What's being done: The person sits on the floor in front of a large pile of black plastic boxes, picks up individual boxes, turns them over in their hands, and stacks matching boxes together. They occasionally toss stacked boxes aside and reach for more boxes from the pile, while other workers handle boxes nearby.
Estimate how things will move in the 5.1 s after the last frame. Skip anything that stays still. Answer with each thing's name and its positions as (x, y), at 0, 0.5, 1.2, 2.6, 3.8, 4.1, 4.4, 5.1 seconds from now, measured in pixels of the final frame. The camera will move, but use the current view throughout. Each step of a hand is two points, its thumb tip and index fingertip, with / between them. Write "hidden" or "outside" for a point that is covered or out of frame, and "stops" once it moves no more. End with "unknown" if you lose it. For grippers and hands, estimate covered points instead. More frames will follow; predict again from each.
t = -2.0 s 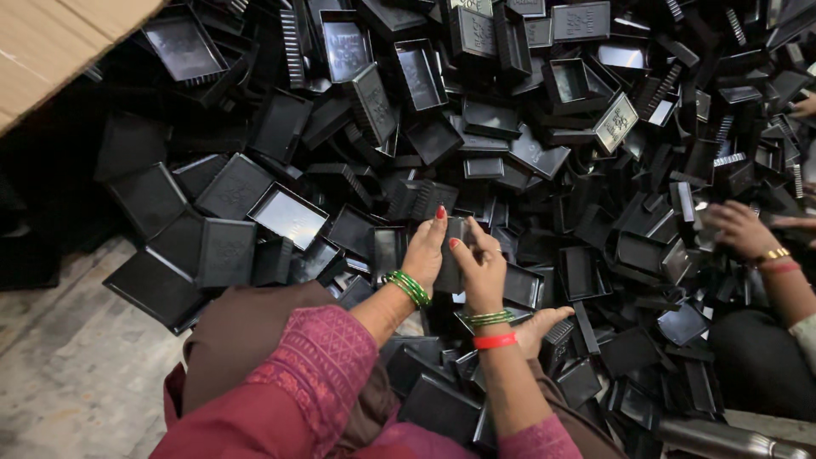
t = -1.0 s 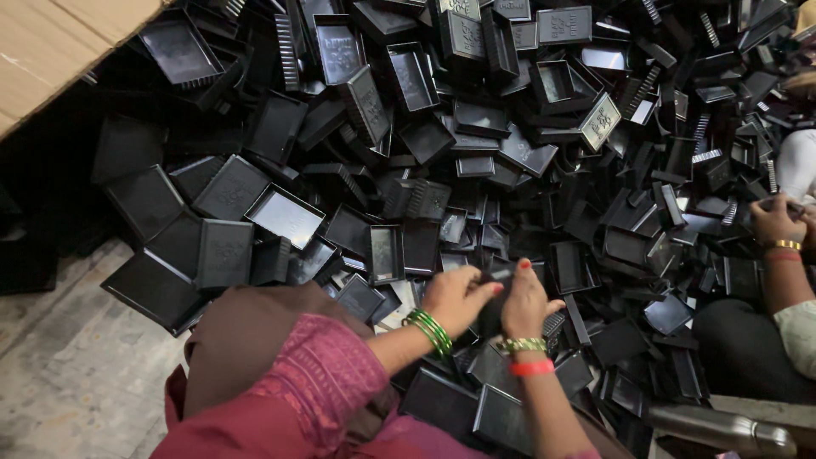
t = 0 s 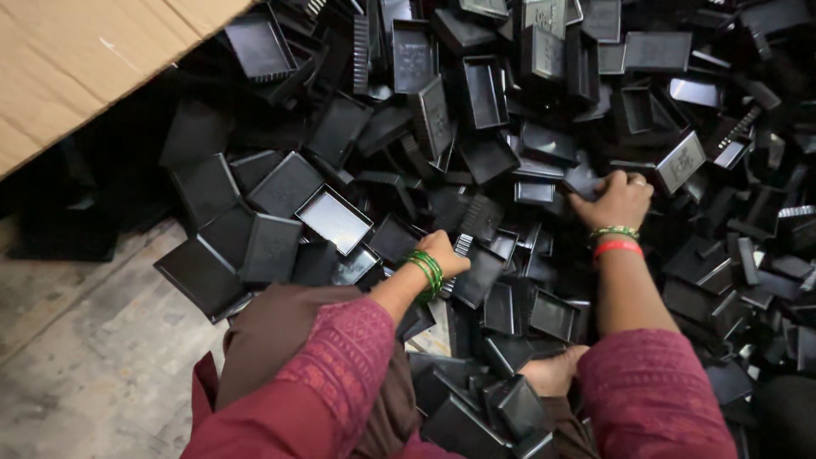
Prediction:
ribbed black box half: (479, 218) (476, 227) (508, 253) hidden hidden hidden hidden hidden
black plastic box lid: (587, 179) (551, 263) (513, 257) hidden hidden hidden hidden hidden
ribbed black box half: hidden hidden hidden (454, 186) (473, 249) (480, 251) (472, 255) (479, 256)
black plastic box lid: hidden hidden hidden (541, 240) (493, 255) stops
left hand: (478, 262)/(448, 242) (494, 270)/(457, 241) (493, 244)/(510, 250) (461, 195)/(448, 186) (476, 196)/(499, 217) (476, 207)/(489, 231) (473, 196)/(481, 235) (470, 208)/(483, 222)
right hand: (561, 184)/(601, 173) (553, 259)/(552, 240) (502, 270)/(528, 237) (528, 247)/(555, 216) (529, 225)/(516, 226) (484, 248)/(490, 230) (481, 239)/(495, 210) (506, 242)/(497, 220)

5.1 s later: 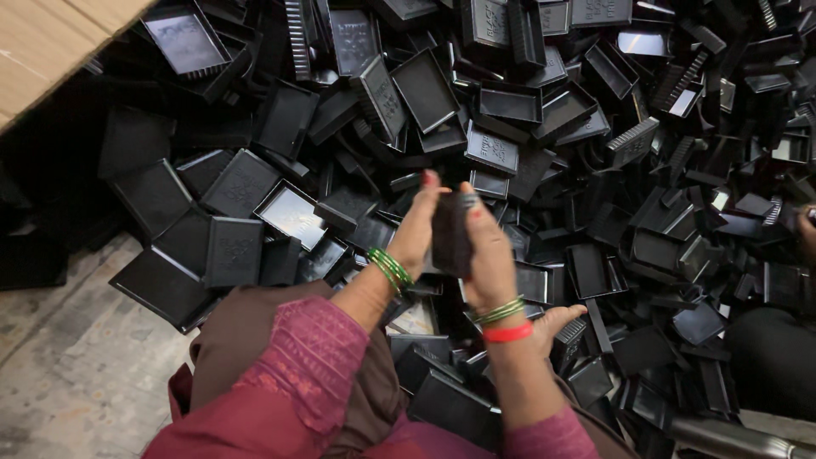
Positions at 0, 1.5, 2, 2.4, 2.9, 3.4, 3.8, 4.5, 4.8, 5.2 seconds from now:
embossed black box lid: (492, 149) (514, 160) (455, 196) (453, 209) (451, 209) (441, 206) (466, 202) hidden hidden hidden
black plastic box tray: hidden (419, 196) (420, 194) (434, 209) (431, 212) (430, 208) (462, 207) hidden hidden hidden
black plastic box tray: hidden hidden hidden hidden hidden hidden hidden (427, 200) (423, 214) (407, 199)
left hand: (435, 186)/(451, 199) (451, 198)/(407, 191) (446, 200)/(403, 195) (418, 156)/(450, 177) (399, 165)/(437, 175) (401, 165)/(446, 185) (466, 211)/(461, 205) (443, 255)/(461, 230) (444, 259)/(424, 211) (423, 167)/(404, 175)
right hand: (473, 215)/(464, 195) (495, 193)/(548, 171) (444, 225)/(476, 180) (435, 232)/(473, 180) (434, 232)/(465, 187) (427, 238)/(449, 190) (477, 226)/(495, 199) (572, 405)/(574, 387) (458, 210)/(467, 209) (472, 211)/(477, 220)

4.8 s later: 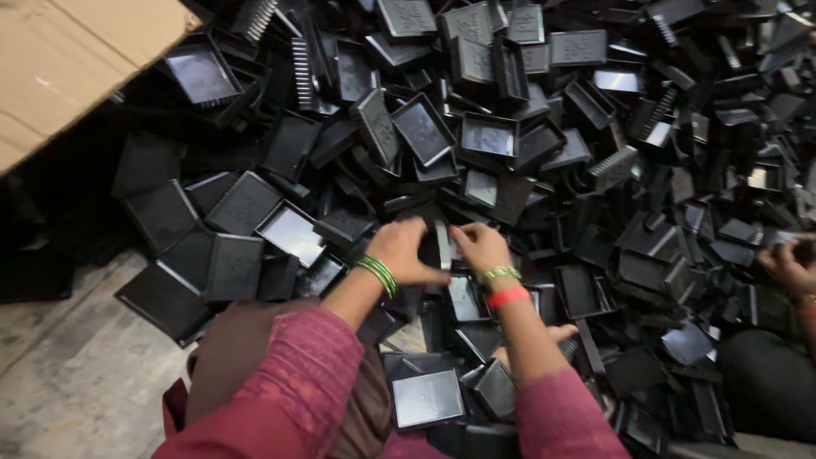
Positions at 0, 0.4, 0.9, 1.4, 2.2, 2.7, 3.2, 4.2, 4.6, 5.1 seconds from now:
black plastic box tray: (418, 236) (403, 222) (429, 239) (421, 235) (424, 247) (452, 263) (477, 269) hidden hidden hidden
black plastic box lid: hidden (454, 243) (446, 239) (441, 235) (433, 246) (456, 263) (481, 269) hidden hidden hidden
bunch of black plastic boxes: hidden hidden hidden hidden hidden hidden hidden (461, 402) (444, 396) (442, 397)
left hand: (438, 279)/(418, 233) (418, 191)/(399, 198) (426, 212)/(445, 214) (386, 186)/(444, 202) (388, 194)/(432, 220) (437, 210)/(461, 226) (478, 264)/(465, 260) (399, 376)/(414, 329) (393, 391)/(396, 326) (385, 386)/(404, 335)
right hand: (452, 233)/(461, 232) (465, 234)/(470, 242) (448, 244)/(472, 229) (432, 254)/(461, 199) (414, 261)/(436, 217) (466, 241)/(460, 234) (504, 240)/(497, 259) (513, 414)/(522, 385) (464, 425)/(480, 357) outside/(483, 369)

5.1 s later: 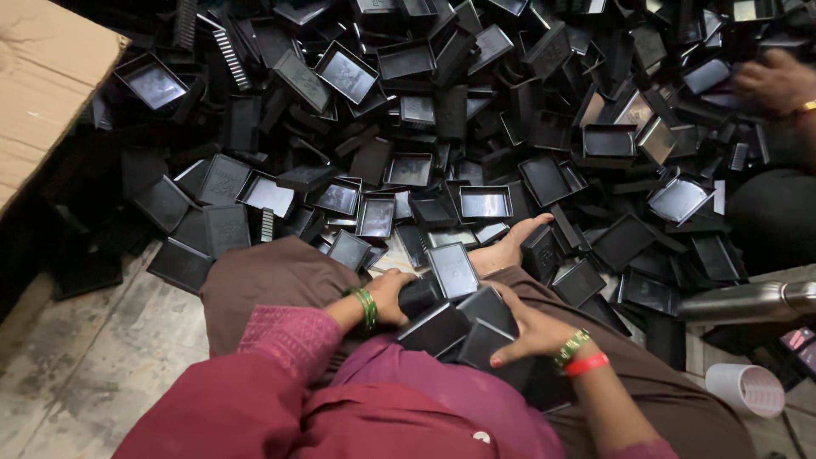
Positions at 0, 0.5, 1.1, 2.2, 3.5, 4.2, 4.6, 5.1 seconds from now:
bunch of black plastic boxes: (456, 319) (453, 316) (460, 255) hidden hidden hidden hidden hidden
closed black plastic box: hidden hidden hidden (130, 362) (130, 362) (130, 362) (130, 362) (167, 354)
black box with ribbed edge: hidden hidden hidden hidden (234, 228) (186, 284) (177, 392) (205, 381)
small stack of black boxes: hidden hidden hidden hidden (534, 346) (462, 300) stops
left hand: (407, 323)/(417, 278) (422, 335)/(442, 281) (429, 284)/(424, 223) outside (253, 242)/(217, 258) (210, 277)/(171, 274) (197, 367)/(171, 349) (217, 379)/(184, 362)
right hand: (496, 365)/(487, 285) (484, 361)/(474, 279) (498, 282)/(485, 206) (406, 186)/(399, 146) (531, 368)/(531, 321) (460, 326)/(463, 278) (467, 331)/(459, 290) (463, 321)/(466, 279)

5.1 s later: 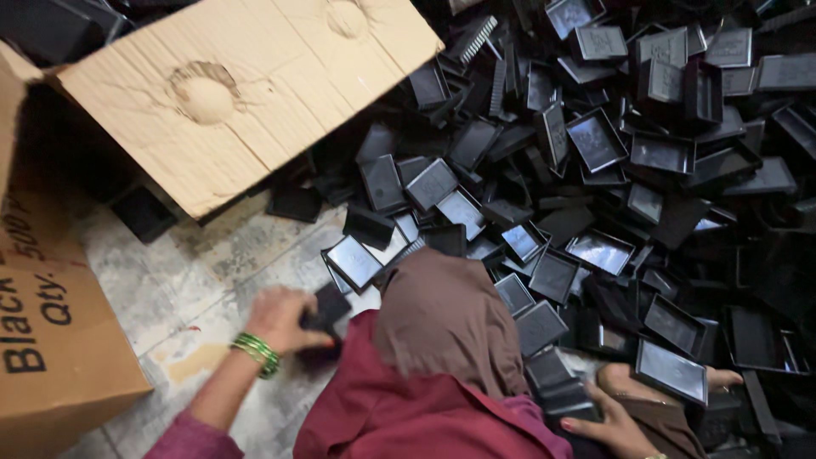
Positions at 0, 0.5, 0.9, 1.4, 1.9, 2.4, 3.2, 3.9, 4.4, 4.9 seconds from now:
small stack of black boxes: (561, 393) (623, 370) (544, 237) hidden hidden hidden hidden hidden hidden hidden
closed black plastic box: (671, 372) (671, 372) (671, 372) (671, 372) (671, 372) (652, 363) (591, 320) (615, 328) (654, 349) hidden
black box with ribbed edge: hidden hidden hidden hidden hidden (510, 314) (496, 290) (546, 317) (516, 268) (489, 321)
left hand: (327, 338)/(308, 308) outside (296, 326)/(253, 309) (300, 348)/(245, 329) (327, 294)/(302, 274) (559, 348)/(579, 313) (508, 281)/(500, 275) (549, 334)/(550, 304) (533, 289)/(526, 252) (506, 303)/(491, 289)
right hand: (557, 418)/(572, 375) (606, 383)/(607, 347) (570, 240)/(546, 230) outside (730, 387)/(730, 369) (617, 376)/(647, 337) (576, 345)/(590, 311) (574, 349)/(600, 318) (649, 342)/(684, 345) (635, 376)/(651, 367)

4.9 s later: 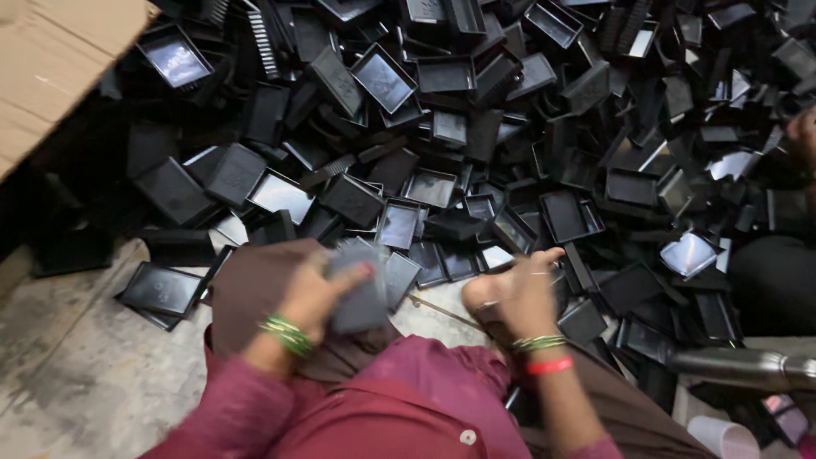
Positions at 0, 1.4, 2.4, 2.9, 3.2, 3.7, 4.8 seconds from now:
embossed black plastic box: hidden (524, 388) (407, 278) (463, 277) (468, 272) (462, 268) (329, 307)
closed black plastic box: hidden hidden outside outside outside outside (265, 279)
left hand: (357, 268)/(348, 257) outside outside (61, 203)/(25, 183) (79, 328)/(60, 297) (73, 322)/outside (299, 275)/(275, 257)
right hand: (498, 280)/(509, 267) (511, 413)/(526, 361) (390, 283)/(428, 259) (464, 273)/(463, 262) (467, 271)/(469, 261) (464, 265)/(461, 259) (328, 300)/(320, 256)

